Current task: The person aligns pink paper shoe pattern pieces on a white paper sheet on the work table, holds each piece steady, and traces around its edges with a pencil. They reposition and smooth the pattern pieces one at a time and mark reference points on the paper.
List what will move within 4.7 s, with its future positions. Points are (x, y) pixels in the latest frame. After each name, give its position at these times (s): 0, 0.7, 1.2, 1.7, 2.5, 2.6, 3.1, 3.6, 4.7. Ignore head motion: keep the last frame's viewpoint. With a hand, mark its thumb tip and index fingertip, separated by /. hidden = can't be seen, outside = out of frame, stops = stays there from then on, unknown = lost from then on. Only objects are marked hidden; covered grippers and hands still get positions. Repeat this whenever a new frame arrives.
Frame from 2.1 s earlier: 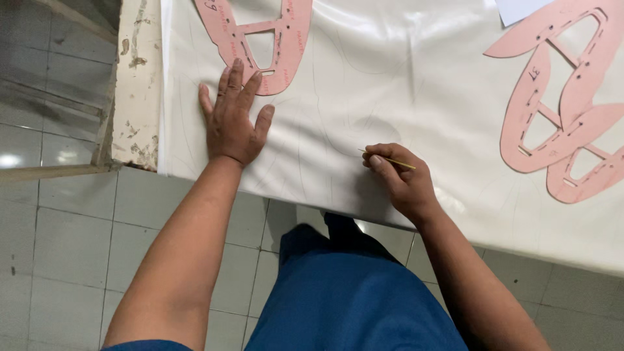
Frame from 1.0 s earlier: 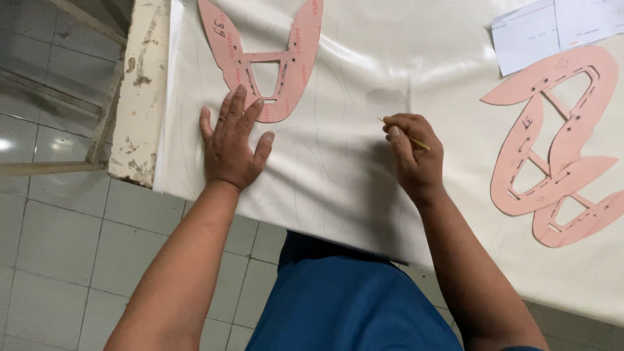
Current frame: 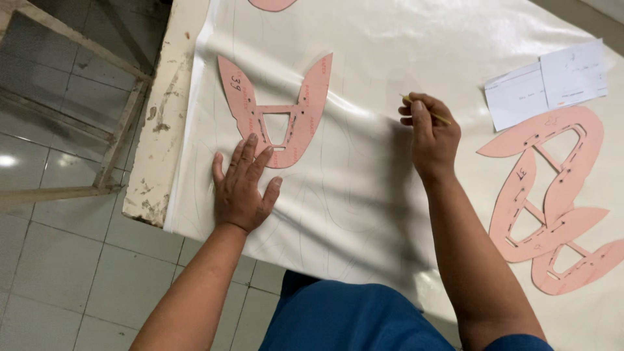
thin yellow pencil: (427, 110) (426, 90) (475, 141) (488, 237) (551, 211) (561, 207) (614, 184) (567, 202) (488, 216)
pink shoe pattern marked 38: (548, 157) (548, 157) (548, 157) (548, 157) (589, 154) (585, 148) (554, 174) (505, 227) (468, 205)
pink shoe pattern marked 37: (534, 212) (534, 212) (534, 212) (530, 212) outside outside stops
pink shoe pattern piece: (578, 250) (578, 250) (578, 250) (578, 250) outside outside stops
left hand: (277, 180)/(269, 149) (277, 186)/(268, 156) (272, 183)/(265, 154) (264, 174)/(256, 144) (381, 244)/(385, 211) (403, 265)/(410, 234) (324, 263)/(298, 246) (359, 286)/(350, 268) (407, 216)/(409, 178)
right hand: (417, 105)/(411, 99) (414, 86)/(410, 83) (460, 143)/(448, 132) (479, 239)/(496, 222) (593, 170)/outside (595, 166)/outside (592, 187)/(580, 187) (555, 210)/(550, 209) (472, 231)/(486, 205)

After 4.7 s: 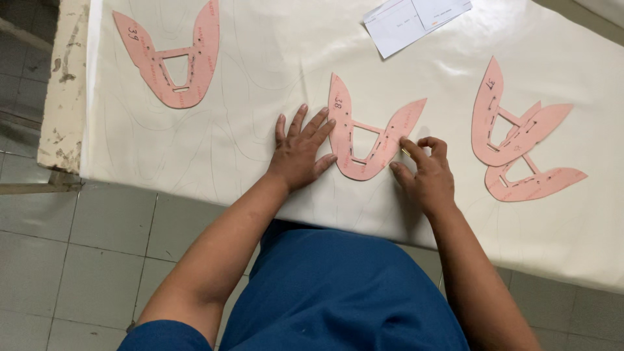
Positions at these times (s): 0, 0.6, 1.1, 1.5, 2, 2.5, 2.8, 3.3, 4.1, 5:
thin yellow pencil: (406, 151) (412, 146) (413, 145) (412, 143) (414, 143) (414, 143) (414, 144) (413, 143) (414, 145) (329, 149)
pink shoe pattern marked 38: (368, 129) (363, 141) (363, 139) (363, 138) (363, 138) (364, 138) (364, 138) (364, 138) (364, 138) (368, 141)
left hand: (333, 160)/(330, 123) (330, 168)/(324, 127) (326, 157)/(325, 124) (329, 159)/(324, 124) (329, 160)/(324, 124) (330, 161)/(324, 125) (329, 161)/(326, 125) (334, 169)/(330, 130) (335, 172)/(330, 133) (362, 175)/(362, 159)
right hand: (394, 167)/(403, 141) (396, 160)/(413, 131) (395, 158)/(412, 129) (396, 158)/(412, 128) (397, 157)/(413, 127) (396, 158)/(412, 129) (396, 158)/(412, 129) (396, 158)/(412, 129) (397, 160)/(414, 130) (330, 134)/(329, 140)

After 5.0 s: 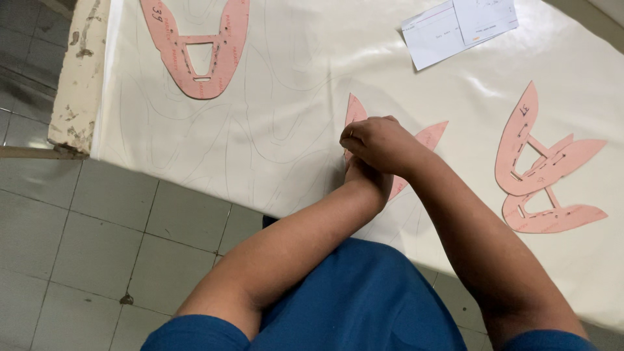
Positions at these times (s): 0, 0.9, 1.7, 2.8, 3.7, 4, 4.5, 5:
thin yellow pencil: (345, 154) (360, 95) (387, 152) (411, 153) (459, 120) (451, 137) (397, 203) (361, 186)
left hand: (373, 182)/(375, 165) (369, 168)/(355, 132) (355, 164)/(359, 142) (360, 170)/(386, 150) (356, 169)/(387, 151) (354, 169)/(386, 151) (355, 163)/(373, 142) (358, 164)/(361, 145)
right hand: (348, 140)/(346, 145) (366, 93)/(363, 96) (385, 152)/(385, 149) (416, 153)/(414, 152) (461, 118)/(460, 118) (450, 140)/(450, 138) (397, 208)/(396, 201) (360, 200)/(358, 190)

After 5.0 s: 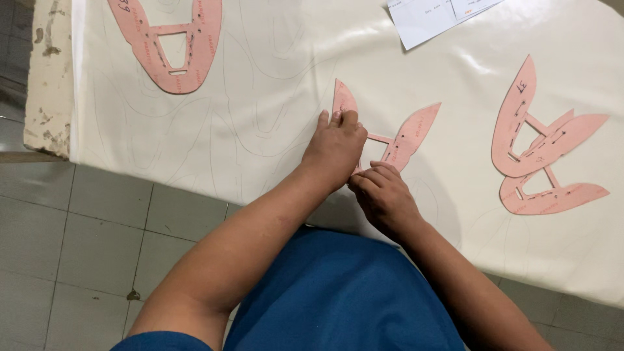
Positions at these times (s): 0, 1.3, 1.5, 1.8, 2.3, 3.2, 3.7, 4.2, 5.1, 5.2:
thin yellow pencil: (354, 175) (380, 91) (385, 76) (413, 154) (406, 157) (392, 166) (390, 171) (396, 173) (371, 171) (373, 163)
left hand: (351, 153)/(353, 132) (380, 158)/(377, 130) (364, 149)/(359, 126) (347, 155)/(350, 141) (341, 160)/(345, 146) (342, 160)/(345, 145) (343, 159)/(345, 143) (345, 164)/(345, 145) (349, 170)/(347, 146) (348, 169)/(347, 147)
right hand: (354, 189)/(351, 180) (349, 82)/(347, 86) (384, 81)/(382, 77) (414, 153)/(413, 148) (406, 159)/(407, 155) (392, 169)/(395, 166) (392, 175)/(393, 170) (392, 175)/(395, 170) (376, 172)/(374, 166) (376, 168)/(375, 162)

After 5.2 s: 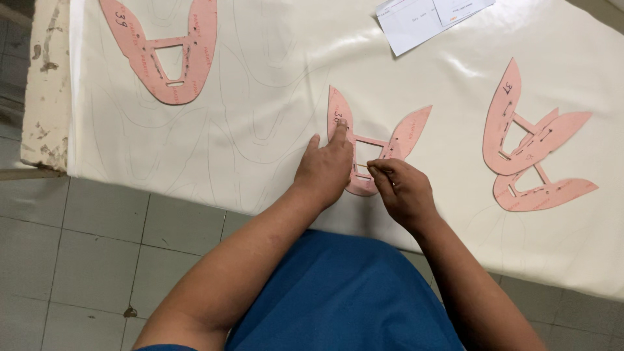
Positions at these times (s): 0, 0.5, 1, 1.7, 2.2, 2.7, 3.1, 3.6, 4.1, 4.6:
thin yellow pencil: (369, 167) (358, 173) (363, 151) (361, 160) (415, 155) (419, 146) (417, 140) (365, 135) (362, 146) (387, 65)
white paper slip: (433, 19) (433, 19) (433, 19) (433, 19) (433, 19) (433, 19) (433, 19) (433, 19) (433, 19) (437, 0)
left hand: (344, 174)/(343, 152) (348, 178)/(343, 151) (346, 178)/(345, 150) (344, 169)/(344, 149) (342, 164)/(347, 146) (345, 174)/(349, 142) (347, 178)/(344, 149) (347, 180)/(346, 131) (345, 173)/(343, 146) (347, 182)/(358, 161)
right hand: (372, 171)/(371, 165) (365, 189)/(360, 179) (368, 160)/(366, 151) (364, 168)/(364, 160) (411, 152)/(407, 150) (414, 143)/(412, 141) (407, 139)/(407, 136) (359, 134)/(359, 129) (357, 149)/(356, 142) (393, 70)/(385, 44)

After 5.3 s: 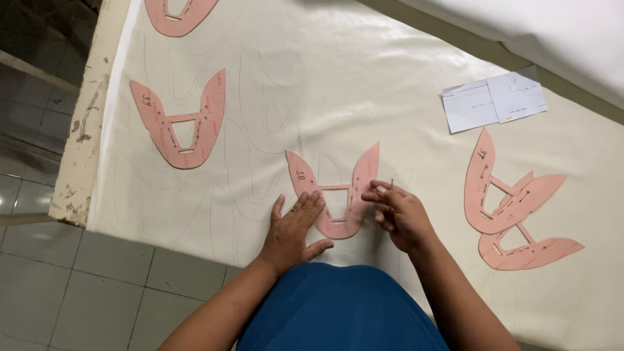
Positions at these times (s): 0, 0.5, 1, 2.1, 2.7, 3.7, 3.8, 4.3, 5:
thin yellow pencil: (391, 187) (374, 191) (372, 191) (425, 152) (428, 154) (428, 155) (428, 155) (427, 153) (422, 151)
pink shoe pattern marked 38: (334, 187) (342, 185) (359, 171) (373, 144) stops
left hand: (329, 242)/(322, 203) (297, 180)/(298, 179) (365, 168)/(358, 142) (334, 148)/(332, 119) (334, 153)/(333, 123) (340, 160)/(334, 123) (340, 160)/(333, 123) (338, 160)/(335, 125) (342, 172)/(334, 136)
right hand: (380, 189)/(372, 181) (360, 197)/(369, 178) (374, 200)/(379, 177) (408, 158)/(422, 137) stops

